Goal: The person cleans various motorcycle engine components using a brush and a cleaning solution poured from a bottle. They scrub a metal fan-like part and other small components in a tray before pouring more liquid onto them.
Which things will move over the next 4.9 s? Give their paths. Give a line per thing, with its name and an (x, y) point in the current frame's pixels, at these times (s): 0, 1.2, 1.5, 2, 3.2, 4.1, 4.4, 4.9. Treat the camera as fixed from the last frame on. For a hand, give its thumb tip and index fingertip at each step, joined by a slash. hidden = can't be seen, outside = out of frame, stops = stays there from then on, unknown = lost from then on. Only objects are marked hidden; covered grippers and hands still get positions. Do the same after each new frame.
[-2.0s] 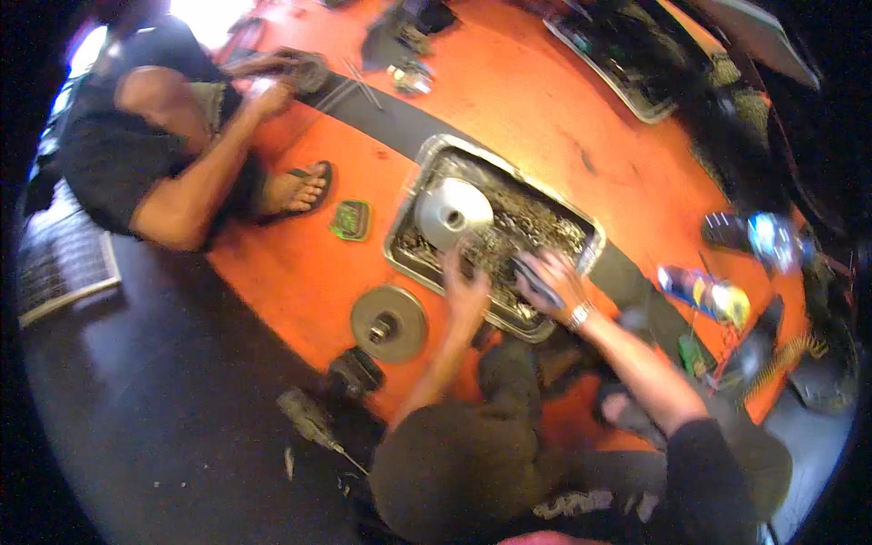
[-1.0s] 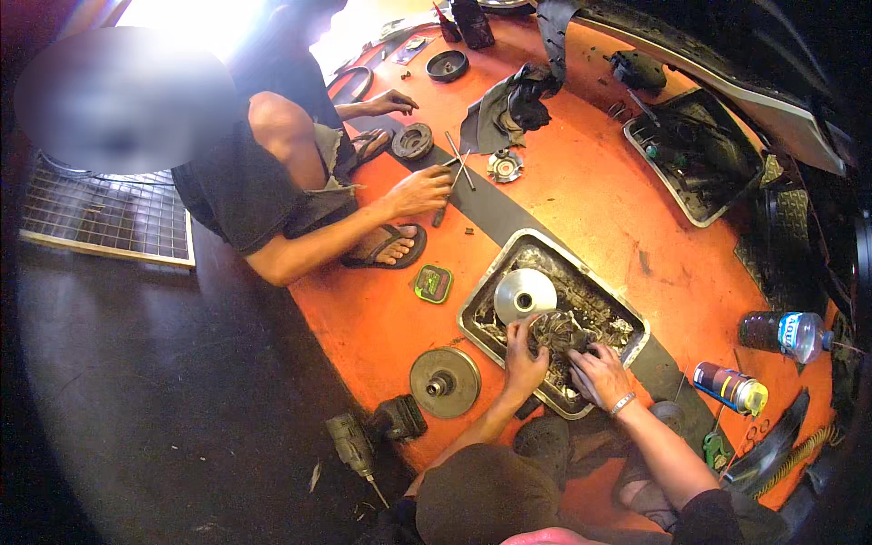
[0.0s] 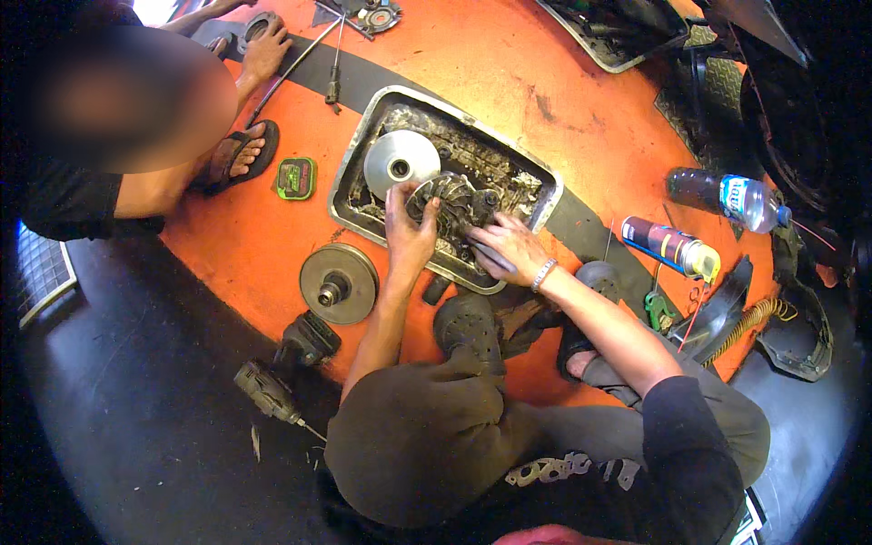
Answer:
dark-handled paintbrush: (489, 252) (489, 235) (497, 227) (493, 233) (496, 242) (503, 202) (502, 204) (508, 209)
left hand: (435, 201)/(416, 186) (427, 212)/(421, 179) (430, 210)/(421, 180) (426, 217)/(408, 194) (421, 216)/(407, 188) (424, 226)/(402, 202) (434, 227)/(418, 191) (438, 220)/(422, 189)
right hand: (475, 245)/(462, 222) (479, 234)/(470, 207) (485, 235)/(474, 211) (477, 237)/(467, 210) (476, 241)/(466, 215) (474, 213)/(475, 189) (478, 211)/(481, 189) (485, 216)/(489, 197)

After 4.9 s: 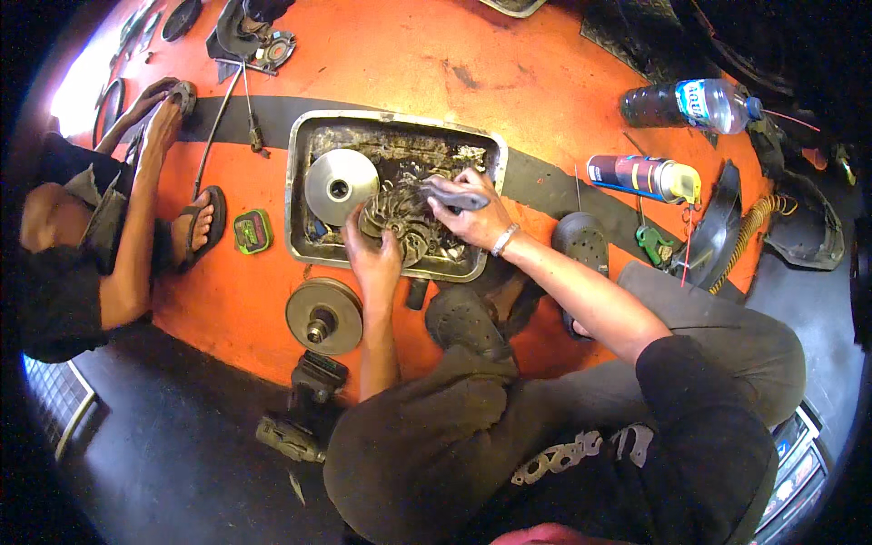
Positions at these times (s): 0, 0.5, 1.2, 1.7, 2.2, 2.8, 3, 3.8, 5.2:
finned metal pulley disc: (396, 223) (389, 227) (393, 229) (395, 226) (398, 220) (393, 216) (395, 213) (411, 214) (414, 207)
dark-handled paintbrush: (451, 195) (441, 208) (454, 202) (452, 202) (453, 208) (444, 227) (452, 206) (452, 179) (466, 190)
left hand: (386, 230)/(361, 205) (378, 231)/(360, 220) (376, 224)/(360, 219) (380, 224)/(362, 212) (384, 223)/(360, 214) (386, 229)/(359, 212) (385, 231)/(356, 213) (396, 230)/(378, 219) (409, 222)/(380, 210)
right hand: (430, 210)/(428, 189) (425, 223)/(417, 198) (434, 215)/(430, 193) (431, 219)/(420, 194) (434, 220)/(426, 196) (428, 225)/(420, 202) (431, 212)/(428, 187) (436, 187)/(433, 163) (447, 198)/(435, 176)

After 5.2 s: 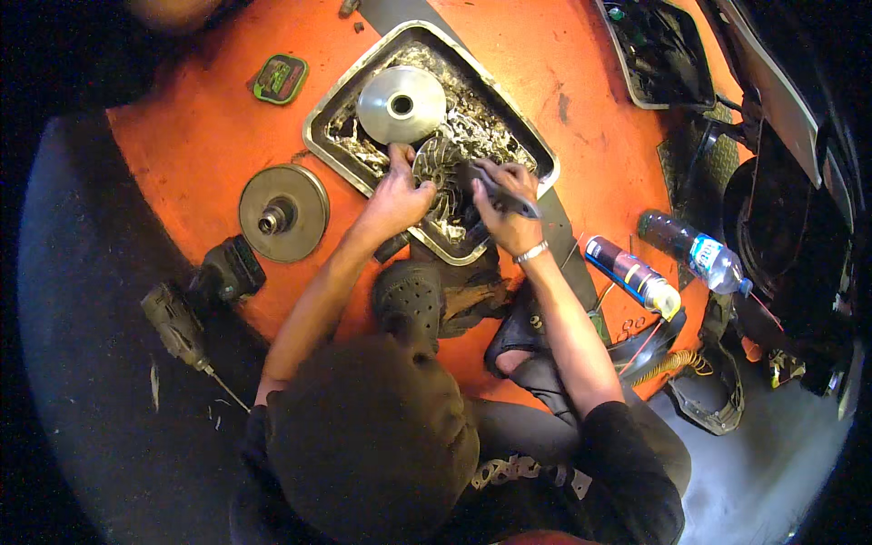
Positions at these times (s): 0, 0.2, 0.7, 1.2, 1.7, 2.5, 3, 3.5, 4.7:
finned metal pulley disc: (441, 172) (444, 172) (448, 165) (449, 172) (449, 160) (452, 162) (451, 151) (448, 177) (447, 180)
dark-handled paintbrush: (499, 191) (504, 192) (493, 207) (495, 214) (487, 230) (464, 242) (484, 224) (516, 177) (507, 166)
left hand: (428, 181)/(408, 153) (429, 181)/(409, 153) (432, 179)/(412, 148) (433, 179)/(415, 152) (426, 180)/(418, 145) (443, 166)/(428, 140) (442, 162)/(426, 133) (436, 173)/(422, 138) (436, 180)/(428, 146)
right hand: (478, 186)/(482, 161) (481, 190)/(483, 165) (470, 203)/(468, 175) (471, 206)/(471, 181) (465, 220)/(464, 193) (463, 225)/(448, 204) (471, 216)/(457, 198) (483, 176)/(488, 163) (470, 171)/(477, 152)

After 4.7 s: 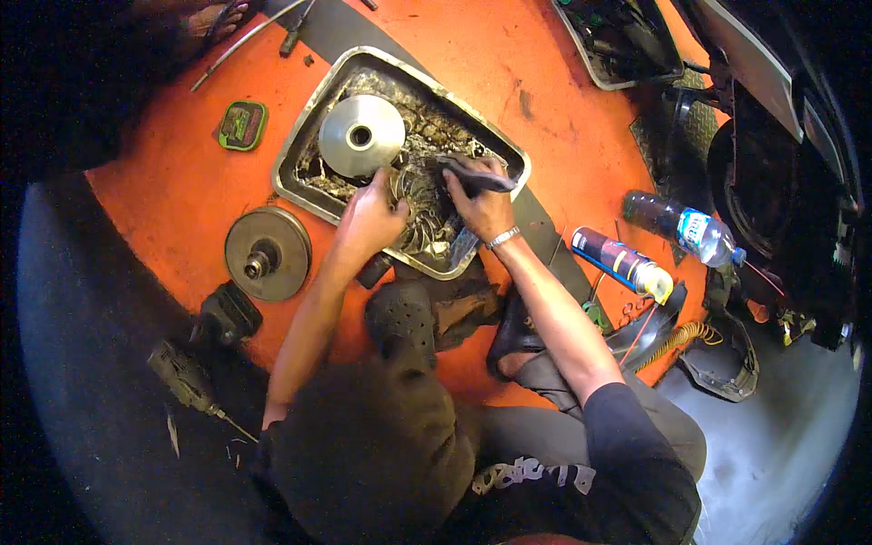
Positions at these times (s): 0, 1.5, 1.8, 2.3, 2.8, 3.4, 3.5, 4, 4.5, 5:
finned metal pulley disc: (417, 199) (404, 176) (411, 174) (412, 180) (412, 175) (415, 195) (414, 189) (411, 187) (418, 179) (414, 187)
dark-handled paintbrush: (473, 176) (476, 199) (465, 203) (465, 210) (459, 210) (485, 184) (490, 183) (491, 188) (455, 219) (491, 194)
left hand: (405, 201)/(393, 168) (402, 179)/(381, 146) (397, 193)/(384, 152) (407, 186)/(395, 162) (400, 190)/(390, 151) (399, 189)/(387, 154) (392, 185)/(386, 161) (378, 181)/(387, 177) (376, 169)/(392, 170) (376, 172)/(389, 176)
right hand: (437, 187)/(441, 167) (448, 191)/(449, 173) (437, 200)/(444, 179) (435, 211)/(439, 190) (437, 212)/(444, 186) (460, 184)/(458, 179) (462, 181)/(461, 175) (461, 174)/(463, 164) (432, 194)/(436, 177) (459, 187)/(462, 171)

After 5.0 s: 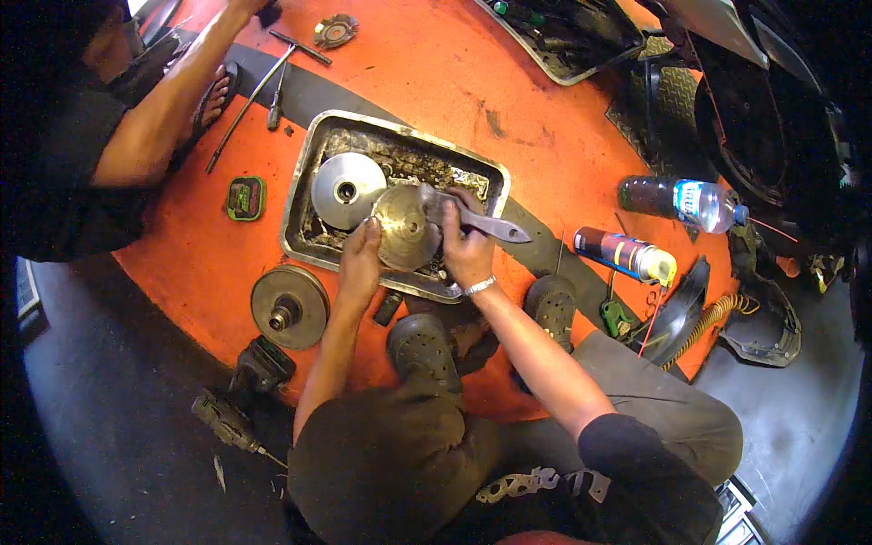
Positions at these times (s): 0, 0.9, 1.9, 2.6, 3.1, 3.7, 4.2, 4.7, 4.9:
finned metal pulley disc: (405, 226) (383, 207) (362, 203) (359, 194) (383, 205) (404, 220) (407, 221) (403, 215) (399, 214)
plastic Aqua bottle with straw: (681, 200) (686, 200) (712, 167) (563, 318) (568, 314) (586, 309) (588, 305) (595, 316) (598, 305)
left hand: (366, 220)/(382, 221) (333, 200)/(351, 191) (312, 206)/(337, 188) (315, 188)/(339, 170) (338, 196)/(366, 181) (368, 192)/(399, 189) (374, 193)/(400, 189) (371, 190)/(393, 184) (366, 190)/(390, 186)
right hand: (440, 219)/(443, 203) (717, 242)/(726, 235) (760, 182)/(733, 122) (497, 307)/(506, 302) (501, 300)/(511, 301) (523, 281)/(527, 302) (526, 272)/(533, 294) (529, 295)/(541, 304) (533, 281)/(546, 296)

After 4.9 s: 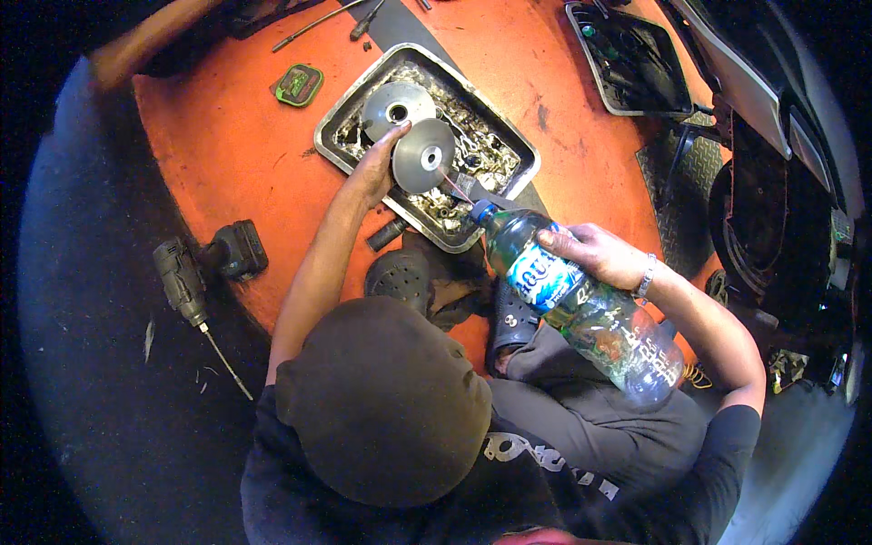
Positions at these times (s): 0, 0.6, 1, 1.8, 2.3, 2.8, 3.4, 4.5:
finned metal pulley disc: (424, 157) (423, 151) (406, 142) (409, 155) (413, 157) (420, 160) (417, 157) (432, 148)
plastic Aqua bottle with straw: (579, 301) (592, 306) (611, 308) (596, 294) (590, 296) (592, 308) (597, 304) (593, 311)
left hand: (405, 122)/(425, 130) (389, 120)/(407, 123) (395, 130)/(415, 130) (392, 113)/(437, 132) (403, 118)/(438, 135) (414, 127)/(444, 140) (407, 136)/(440, 142) (423, 115)/(459, 128)
right hand: (541, 237)/(540, 268) (559, 244)/(557, 275) (580, 245)/(572, 278) (559, 241)/(557, 275) (564, 235)/(556, 272) (570, 242)/(565, 282) (574, 237)/(567, 271) (561, 255)/(559, 260)

